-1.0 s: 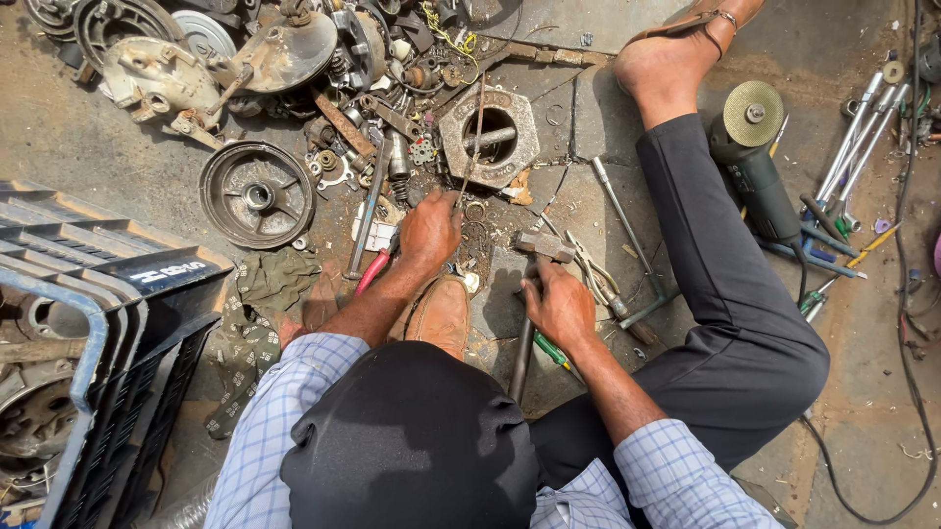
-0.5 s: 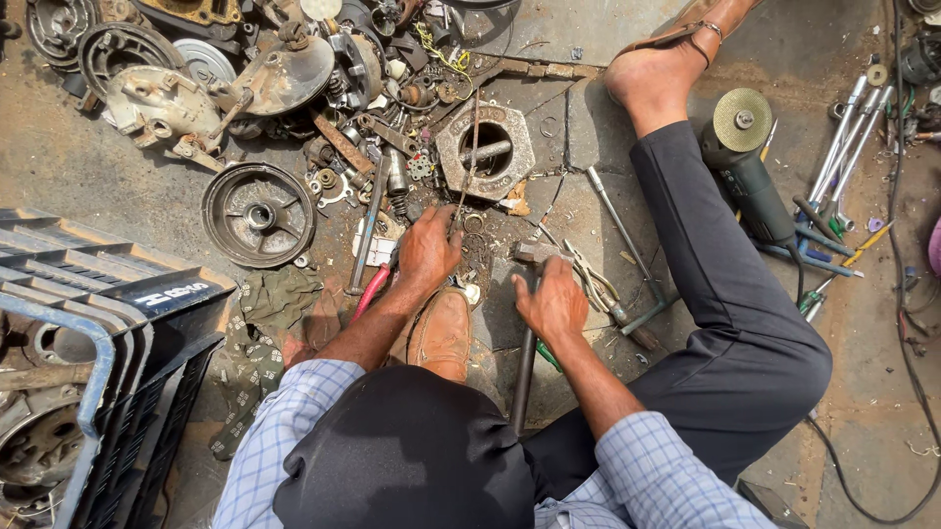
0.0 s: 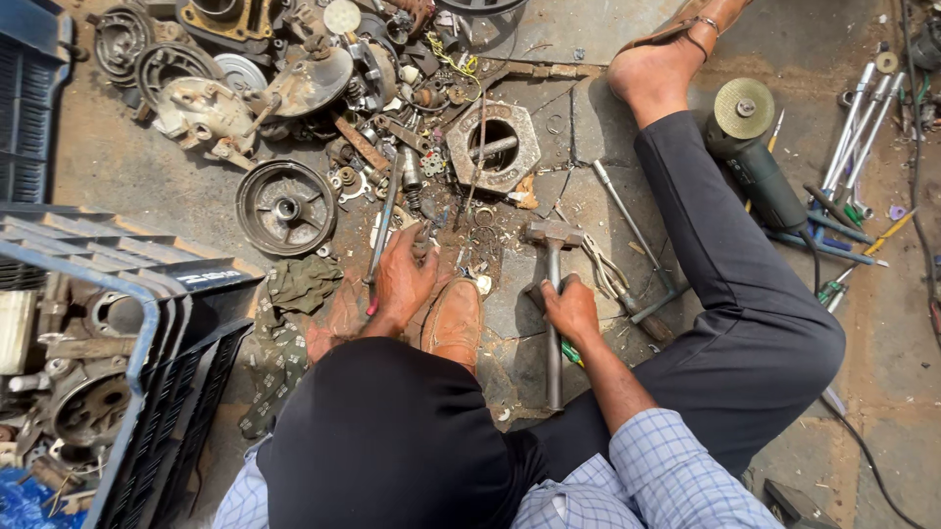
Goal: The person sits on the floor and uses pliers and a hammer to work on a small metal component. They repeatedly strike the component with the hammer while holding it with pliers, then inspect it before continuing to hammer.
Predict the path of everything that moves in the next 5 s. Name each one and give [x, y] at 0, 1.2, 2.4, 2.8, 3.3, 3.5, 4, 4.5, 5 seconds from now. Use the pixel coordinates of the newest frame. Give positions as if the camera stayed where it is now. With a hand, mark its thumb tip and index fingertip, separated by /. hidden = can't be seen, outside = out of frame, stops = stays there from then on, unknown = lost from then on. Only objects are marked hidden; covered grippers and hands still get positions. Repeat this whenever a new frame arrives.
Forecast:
metal-handled sledge hammer: [553, 294] [565, 262] [593, 407] [585, 405] [568, 367] [567, 360] [571, 353] [569, 353] [634, 314]
steel chisel: [385, 216] [385, 216] [385, 216] [385, 216] [385, 216] [385, 216] [388, 194] [360, 132] [433, 165]
left hand: [434, 249]/[419, 224] [223, 371]/[215, 336] [306, 358]/[300, 335] [309, 344]/[303, 322] [368, 243]/[365, 226] [374, 221]/[366, 200] [392, 215]/[376, 203] [367, 171]/[359, 152] [451, 141]/[463, 145]
right hand: [542, 280]/[557, 291] [560, 233]/[550, 233] [598, 428]/[582, 371] [582, 415]/[570, 359] [566, 380]/[557, 336] [564, 374]/[555, 334] [568, 366]/[562, 337] [567, 360]/[564, 332] [632, 305]/[618, 277]

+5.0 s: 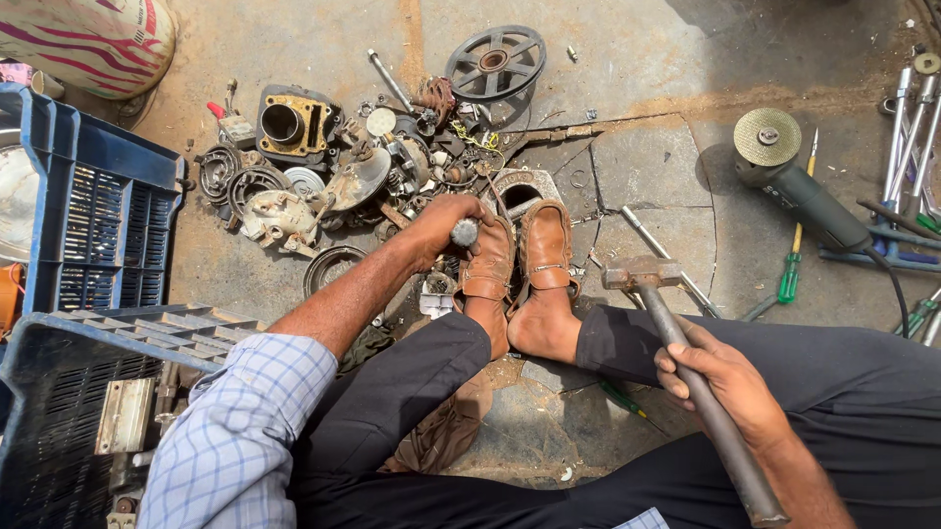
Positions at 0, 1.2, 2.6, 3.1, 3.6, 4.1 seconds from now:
metal-handled sledge hammer: [682, 356] [678, 347] [675, 355] [672, 403] [636, 402] [633, 400]
steel chisel: [463, 235] [492, 171] [511, 182] stops
left hand: [479, 211]/[491, 212] [512, 183]/[501, 177] [544, 160]/[528, 192] [540, 159]/[535, 166] [538, 161]/[533, 174] [546, 162]/[533, 192]
right hand: [676, 347]/[660, 319] [672, 328]/[659, 323] [667, 331]/[654, 324] [665, 399]/[652, 357] [625, 403]/[617, 360] [622, 396]/[621, 359]

